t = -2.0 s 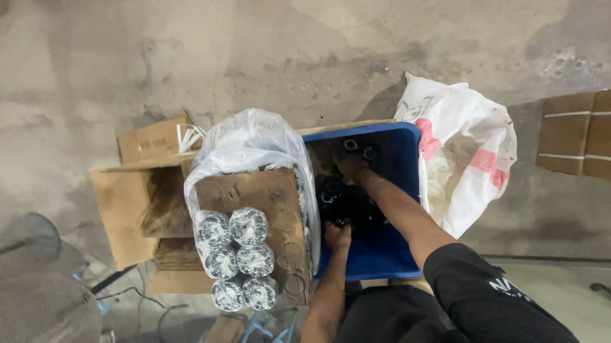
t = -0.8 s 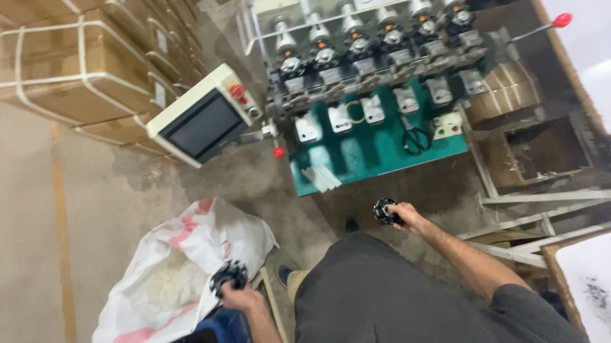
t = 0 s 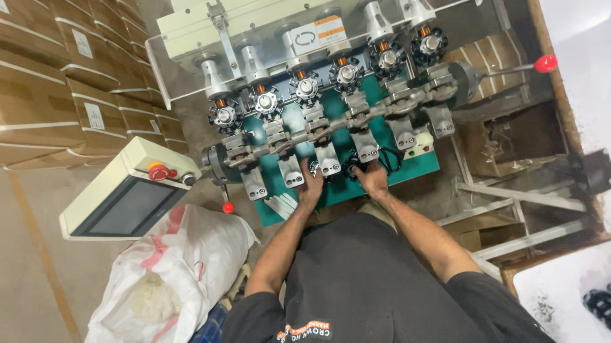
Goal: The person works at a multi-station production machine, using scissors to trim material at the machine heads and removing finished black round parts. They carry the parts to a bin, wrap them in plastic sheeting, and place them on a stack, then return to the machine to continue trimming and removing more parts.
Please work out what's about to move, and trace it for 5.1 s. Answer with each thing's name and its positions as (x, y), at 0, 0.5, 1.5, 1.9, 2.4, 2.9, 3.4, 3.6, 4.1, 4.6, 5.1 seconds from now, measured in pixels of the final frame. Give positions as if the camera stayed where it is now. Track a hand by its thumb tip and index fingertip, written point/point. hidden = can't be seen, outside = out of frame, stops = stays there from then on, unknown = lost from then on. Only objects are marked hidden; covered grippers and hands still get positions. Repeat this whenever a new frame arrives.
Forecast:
black round stator core: (356, 167) (399, 156) (434, 134) stops
black round stator core: hidden hidden hidden (387, 160) (401, 148) stops
left hand: (321, 162)/(308, 149) (382, 141)/(399, 141) (383, 162)/(367, 143) (360, 146)/(370, 143) (369, 131)/(393, 127) (370, 136)/(396, 132) (377, 157)/(364, 137) (381, 158)/(359, 135) (328, 149)/(347, 143) (352, 147)/(365, 143) (330, 160)/(318, 164)
right hand: (347, 163)/(366, 157) (403, 161)/(398, 162) (419, 164)/(409, 162) (389, 162)/(382, 164) (391, 152)/(385, 154) (394, 156)/(387, 157) (409, 174)/(403, 176) (385, 167)/(382, 165) (355, 165)/(351, 167) (366, 173)/(358, 171) (331, 187)/(328, 183)

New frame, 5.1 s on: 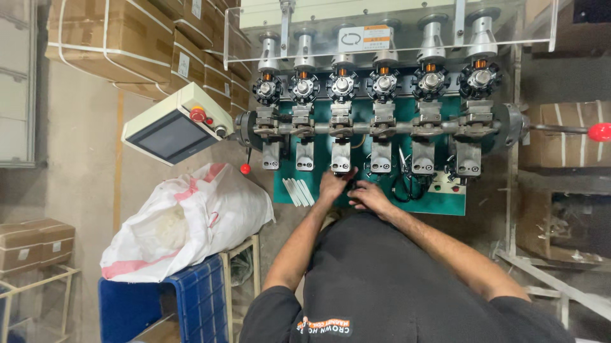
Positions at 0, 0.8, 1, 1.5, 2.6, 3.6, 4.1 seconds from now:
black round stator core: hidden hidden hidden hidden (302, 177) (303, 86) (303, 86)
black round stator core: hidden hidden hidden hidden (332, 177) (331, 175) (302, 184)
left hand: (356, 165)/(345, 166) (334, 152)/(358, 154) (334, 151)/(359, 154) (349, 165)/(339, 152) (303, 155)/(328, 159) (349, 177)/(342, 158) (294, 163)/(303, 159)
right hand: (344, 188)/(344, 184) (344, 180)/(341, 178) (347, 187)/(343, 175) (387, 202)/(381, 201) (313, 178)/(309, 180) (359, 207)/(355, 208) (305, 180)/(300, 184)

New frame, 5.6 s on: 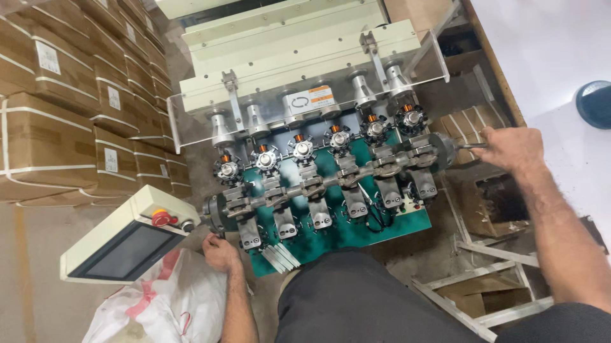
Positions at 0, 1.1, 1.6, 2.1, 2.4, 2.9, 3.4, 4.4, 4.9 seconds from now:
roll of masking tape: hidden hidden hidden (307, 227) (270, 270) (306, 277) (317, 281) (315, 282) (311, 273)
short lever with red knob: (214, 240) (223, 256) stops
left hand: (208, 234)/(210, 231) (261, 241)/(257, 241) (268, 274)/(265, 272) (264, 249)/(284, 250) (259, 238)/(287, 247) (302, 266)/(306, 264) (323, 281)/(320, 271) (303, 237)/(305, 230) (318, 264)/(312, 262)
right hand: (474, 152)/(491, 139) (406, 213)/(411, 192) (346, 217)/(348, 207) (292, 242)/(292, 233) (274, 282)/(269, 270) (305, 285)/(306, 278) (317, 283)/(316, 277) (312, 256)/(311, 258) (310, 265)/(310, 256)

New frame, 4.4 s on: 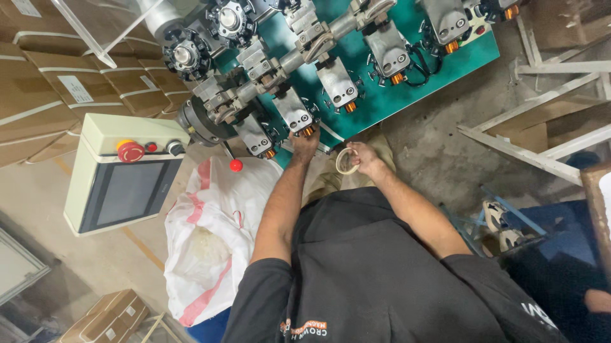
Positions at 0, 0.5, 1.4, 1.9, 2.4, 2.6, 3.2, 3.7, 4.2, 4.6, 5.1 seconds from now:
black-handled scissors: (422, 65) (422, 65) (422, 65) (422, 65) (422, 65) (422, 65) (422, 65) (422, 65) (422, 65) (406, 72) (418, 134)
roll of masking tape: (347, 161) (340, 152) (337, 152) (336, 152) (338, 162) (350, 164) (341, 163) (364, 163) (357, 90) (353, 73) (353, 73)
left hand: (322, 114)/(321, 105) (346, 141)/(339, 140) (345, 149)/(342, 148) (342, 146)/(338, 145) (307, 113)/(286, 109) (307, 114)/(287, 109) (310, 122)/(302, 127) (302, 128)/(289, 121) (258, 185)/(259, 188) (269, 192)/(272, 193) (296, 155)/(303, 148)
right hand: (338, 133)/(337, 136) (337, 145)/(335, 135) (336, 149)/(328, 139) (330, 151)/(331, 139) (329, 138)/(330, 139) (339, 141)/(334, 140) (325, 146)/(327, 146) (348, 143)/(346, 145) (359, 104)/(364, 92) (395, 79)/(414, 71) (423, 137)/(430, 138)

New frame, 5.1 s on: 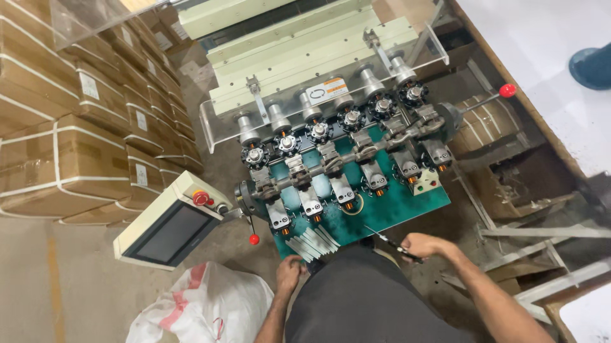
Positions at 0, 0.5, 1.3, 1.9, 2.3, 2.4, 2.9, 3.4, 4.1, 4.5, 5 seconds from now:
black-handled scissors: (397, 247) (459, 137) (454, 111) (464, 108) (467, 109) (467, 109) (452, 105) (430, 118) (411, 123) (400, 131) (423, 131)
left hand: (300, 256)/(306, 252) (404, 186)/(406, 181) (397, 97)/(398, 95) (389, 98)/(387, 99) (400, 120)/(398, 119) (399, 120)/(396, 119) (379, 119)/(370, 121) (358, 112)/(357, 113) (338, 134)/(332, 136) (327, 125)/(327, 122) (317, 125)/(316, 126)
right hand: (403, 257)/(409, 259) (460, 156)/(477, 144) (451, 128)/(454, 121) (459, 130)/(460, 121) (461, 131)/(462, 123) (462, 131)/(462, 124) (445, 132)/(445, 123) (423, 140)/(422, 134) (401, 142)/(398, 132) (394, 150)/(391, 143) (417, 150)/(414, 143)

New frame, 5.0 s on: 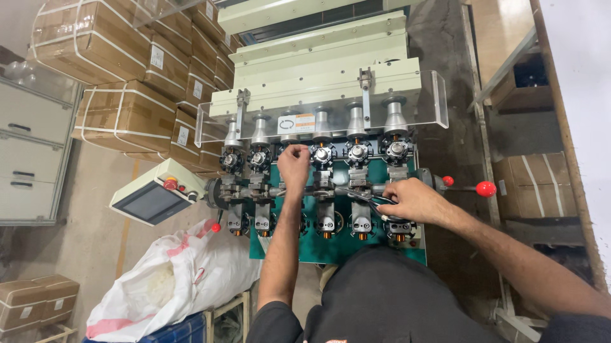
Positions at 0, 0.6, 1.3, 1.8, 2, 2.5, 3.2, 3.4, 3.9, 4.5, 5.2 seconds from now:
black-handled scissors: (372, 199) (373, 201) (359, 203) (306, 189) (308, 193) (318, 194) (283, 200) (296, 205) (314, 214) (344, 222) (329, 209)
left hand: (306, 148)/(305, 148) (303, 150)/(301, 149) (306, 173)/(307, 170) (295, 161)/(295, 161) (290, 153)/(291, 152) (285, 179)/(290, 170) (258, 157)/(259, 155) (255, 172)/(256, 168) (292, 172)/(291, 163) (321, 170)/(321, 168) (277, 174)/(277, 170)
right hand: (381, 211)/(389, 201) (381, 212)/(388, 203) (369, 211)/(376, 200) (309, 197)/(321, 187) (315, 203)/(327, 194) (325, 202)/(337, 192) (288, 209)/(300, 200) (300, 214)/(312, 203) (321, 224)/(332, 214) (351, 234)/(361, 226) (333, 218)/(340, 210)

